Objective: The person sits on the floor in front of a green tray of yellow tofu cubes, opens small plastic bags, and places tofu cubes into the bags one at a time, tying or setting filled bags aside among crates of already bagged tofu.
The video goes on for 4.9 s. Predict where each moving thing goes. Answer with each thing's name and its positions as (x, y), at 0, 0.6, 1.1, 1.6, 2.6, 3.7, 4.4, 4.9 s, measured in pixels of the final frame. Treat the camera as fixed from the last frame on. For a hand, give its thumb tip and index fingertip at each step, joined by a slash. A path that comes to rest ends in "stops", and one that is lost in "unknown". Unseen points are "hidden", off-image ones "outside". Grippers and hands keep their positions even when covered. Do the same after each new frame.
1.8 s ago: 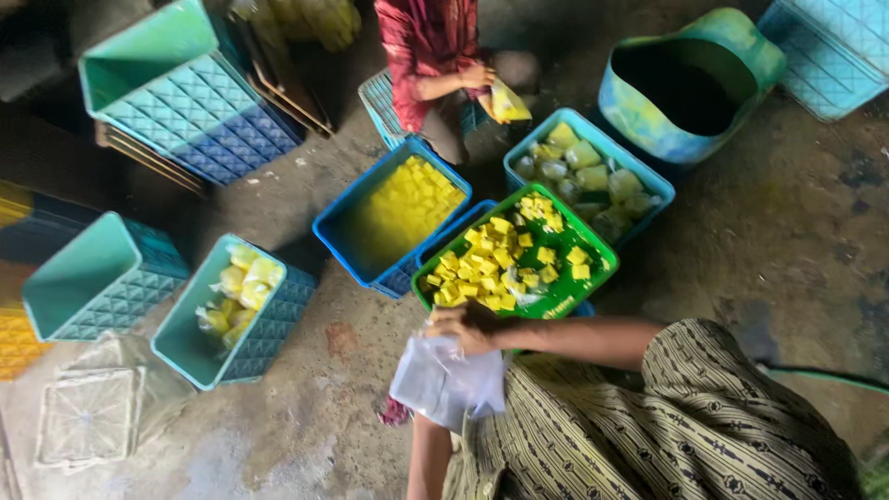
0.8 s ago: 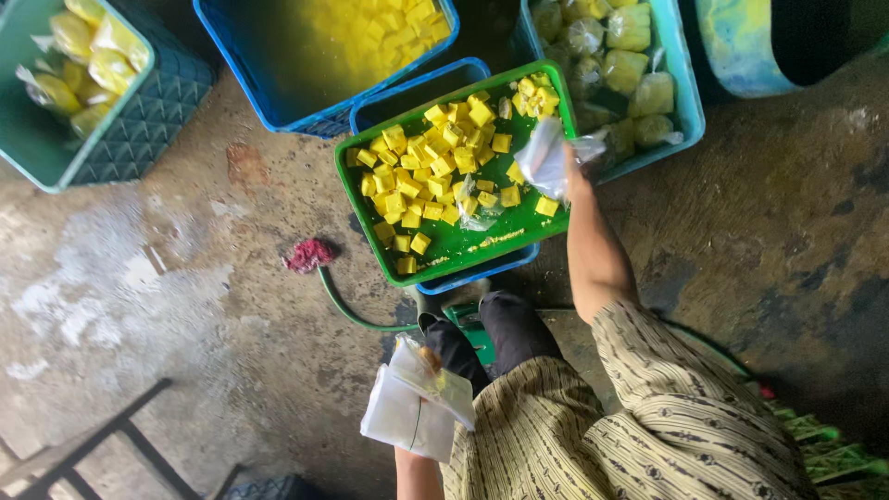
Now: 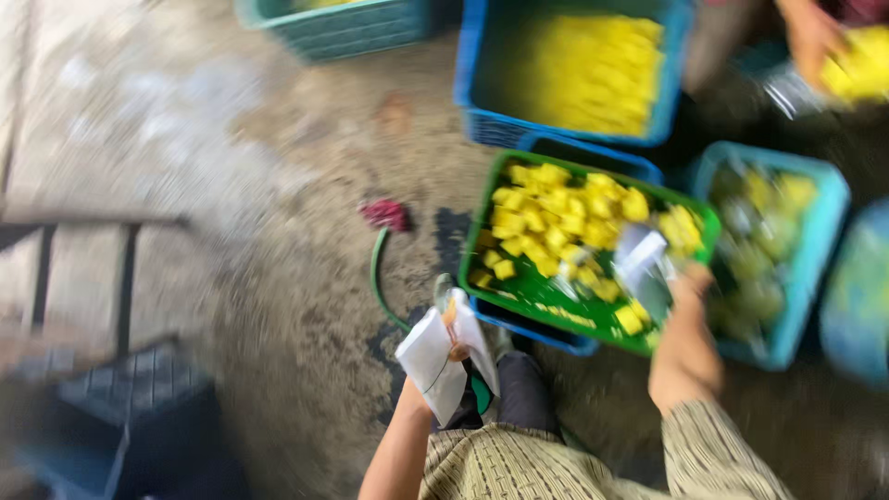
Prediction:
folded stack of plastic bags: (436, 361) (234, 292) (204, 239) (346, 319) (637, 274) (654, 273) stops
clear packet of plastic bags: (469, 340) (221, 303) outside hidden hidden hidden hidden hidden
small clear plastic bag: hidden hidden hidden hidden hidden hidden (688, 326) (572, 342)
left hand: (450, 321)/(458, 325) (223, 245)/(250, 252) outside (191, 243)/(182, 241) (442, 285)/(434, 292) (611, 323)/(603, 312) (675, 333)/(669, 320) (570, 311)/(575, 309)
right hand: (694, 234)/(726, 246) (170, 262)/(172, 264) (194, 216)/(203, 220) (353, 302)/(380, 290) (650, 297)/(663, 288) (616, 335)/(625, 318) (691, 335)/(688, 336) (600, 314)/(608, 288)

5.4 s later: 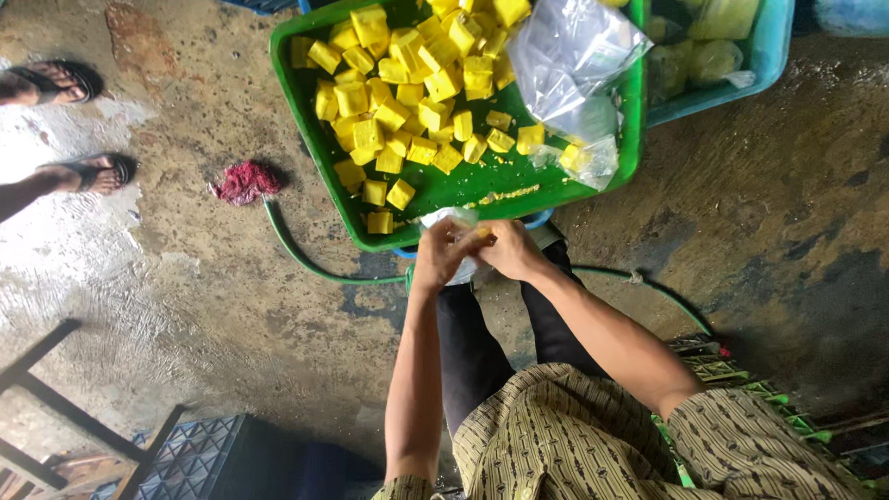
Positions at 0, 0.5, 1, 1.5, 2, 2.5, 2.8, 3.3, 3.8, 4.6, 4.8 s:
small green stool: (440, 303) (440, 303) (448, 312) (480, 303) hidden hidden hidden hidden hidden hidden hidden
small clear plastic bag: (451, 243) (440, 241) (478, 231) (470, 235) (465, 232) (449, 211) (460, 183) (479, 182) (481, 177) (457, 145) (463, 145)
left hand: (495, 222)/(470, 218) (420, 233)/(404, 214) (449, 310)/(451, 299) (485, 259)/(485, 248) (471, 247)/(470, 239) (461, 247)/(429, 225) (457, 200)/(449, 194) (450, 204)/(455, 182) (454, 201)/(464, 171) (442, 148)/(422, 136) (440, 159)/(425, 145)
right hand: (462, 247)/(460, 244) (487, 240)/(482, 239) (509, 207)/(510, 200) (494, 211)/(494, 205) (489, 208)/(488, 201) (475, 193)/(491, 189) (488, 158)/(496, 160) (509, 137)/(505, 119) (513, 126)/(515, 110) (464, 175)/(443, 155) (498, 118)/(501, 79)

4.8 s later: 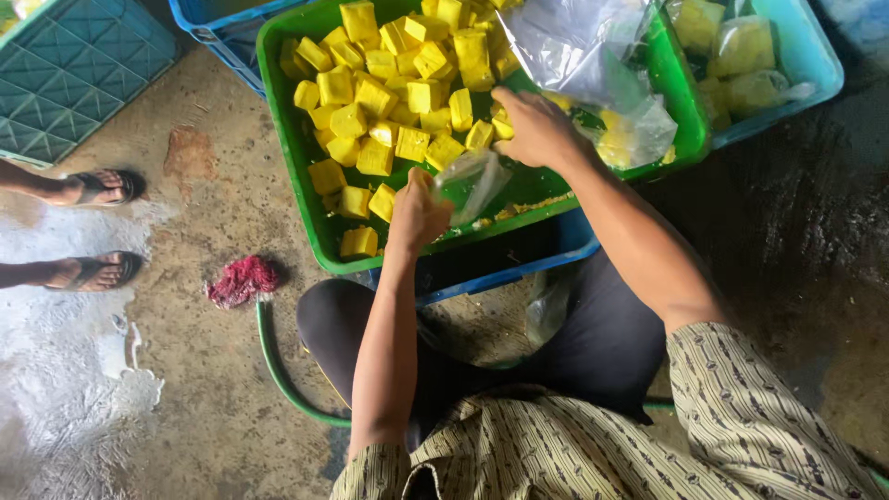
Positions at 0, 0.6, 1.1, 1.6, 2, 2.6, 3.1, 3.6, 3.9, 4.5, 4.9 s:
small clear plastic bag: (469, 183) (455, 196) (469, 190) (462, 204) (462, 199) (457, 201) (469, 201) (465, 203) (463, 206) (486, 202) (496, 194)
yellow tofu cube: (479, 136) (486, 158) (504, 158) (477, 172) hidden hidden hidden hidden hidden hidden hidden
yellow tofu cube: (443, 151) (443, 151) (443, 151) (443, 151) (443, 151) (481, 182) hidden hidden hidden hidden hidden
yellow tofu cube: (461, 108) (461, 108) (461, 108) (461, 108) (461, 108) (461, 108) (461, 108) (487, 182) (477, 208) hidden hidden
left hand: (444, 200)/(427, 186) (453, 214)/(424, 190) (447, 201)/(429, 181) (448, 193)/(438, 197) (448, 198)/(436, 194) (461, 202)/(444, 191) (469, 213)/(460, 189) (466, 206)/(464, 194) (460, 185)/(452, 193) (488, 203)/(490, 193) (487, 207)/(473, 205)
right hand: (505, 141)/(499, 89) (508, 177)/(478, 135) (510, 176)/(522, 137) (477, 175)/(463, 161) (469, 201)/(463, 192) (476, 180)/(464, 166) (473, 169)/(467, 164) (497, 168)/(480, 162) (481, 201)/(481, 195) (490, 203)/(500, 188) (446, 112)/(470, 124)

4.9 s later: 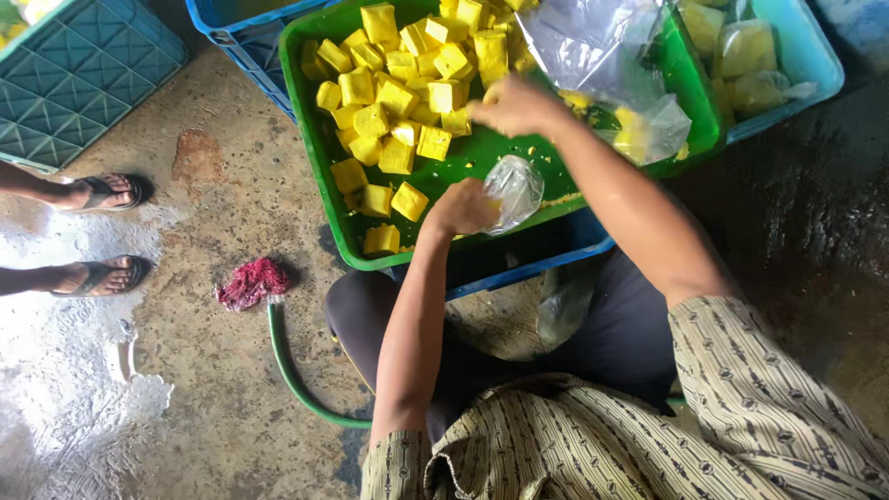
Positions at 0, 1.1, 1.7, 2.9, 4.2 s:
small clear plastic bag: (510, 193) (513, 188) (511, 192) (486, 194) (499, 189)
yellow tofu cube: (456, 121) (451, 105) (491, 127) (479, 198) hidden
yellow tofu cube: (433, 143) (433, 143) (433, 143) (433, 143) (432, 93)
left hand: (502, 205)/(488, 203) (510, 204)/(492, 192) (507, 207)/(486, 194) (469, 195)/(462, 191) (499, 203)/(478, 181)
right hand: (465, 113)/(487, 125) (451, 116)/(436, 91) (486, 148)/(477, 104) (479, 222)/(477, 187) (416, 100)/(451, 71)

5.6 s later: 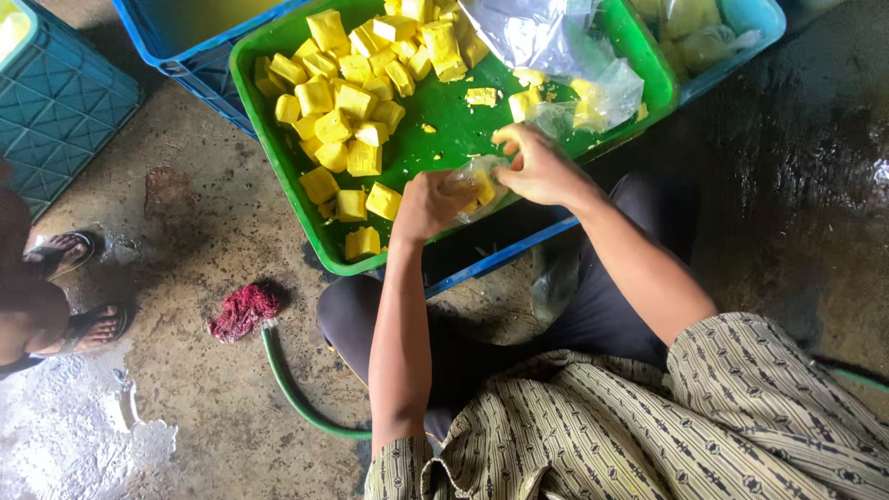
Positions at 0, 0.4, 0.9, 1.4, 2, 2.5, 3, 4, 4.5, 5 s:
small clear plastic bag: (476, 189) (476, 187) (475, 189) (497, 198) (489, 210) (485, 210) (460, 209) (475, 197) (496, 185) (466, 174)
yellow tofu cube: (449, 67) (449, 67) (449, 67) (449, 67) (437, 70) (435, 102) (447, 128) (473, 188) (482, 178) hidden
left hand: (475, 194)/(467, 180) (468, 191)/(465, 178) (473, 179)/(470, 164) (496, 186)/(484, 163) (474, 209)/(469, 171) (470, 212)/(460, 172) (413, 212)/(413, 179) (461, 227)/(434, 153) (477, 211)/(465, 160) (452, 189)/(466, 160)
right hand: (495, 174)/(491, 146) (480, 196)/(492, 160) (494, 181)/(490, 171) (515, 182)/(513, 179) (412, 78)/(411, 57) (423, 51)/(435, 10) (411, 123)/(402, 75) (467, 198)/(468, 171) (496, 208)/(491, 164) (496, 140)/(488, 129)

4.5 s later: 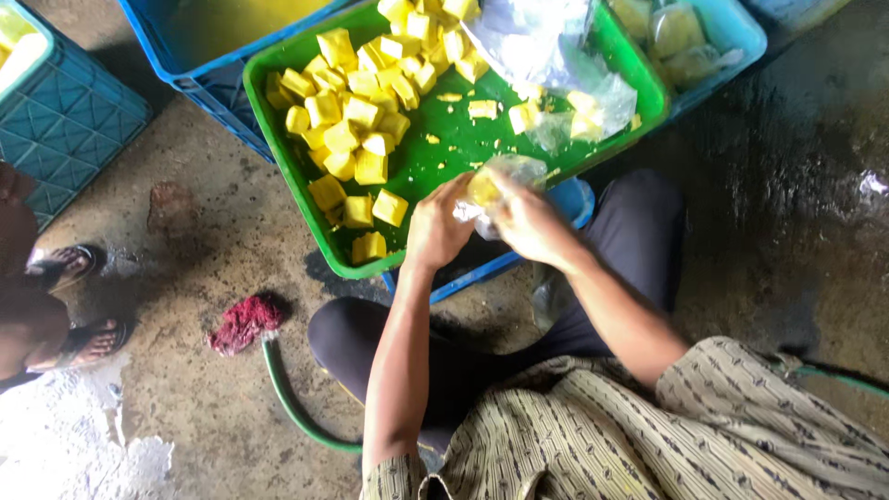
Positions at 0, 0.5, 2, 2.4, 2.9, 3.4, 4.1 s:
small clear plastic bag: (497, 194) (469, 183) hidden (583, 90) stops
small clear plastic bag: hidden hidden (466, 117) (449, 99) (458, 121) (462, 136) (434, 158)
left hand: (480, 218)/(468, 170) (455, 198)/(469, 169) (432, 75)/(431, 45) (416, 161)/(404, 156) (448, 136)/(436, 142) (437, 182)/(431, 139) (406, 168)/(386, 127)
right hand: (498, 215)/(492, 174) (499, 148)/(490, 139) (491, 67)/(472, 56) (517, 10)/(516, 14) (454, 154)/(457, 142) (479, 104)/(461, 89) (458, 174)/(433, 144)

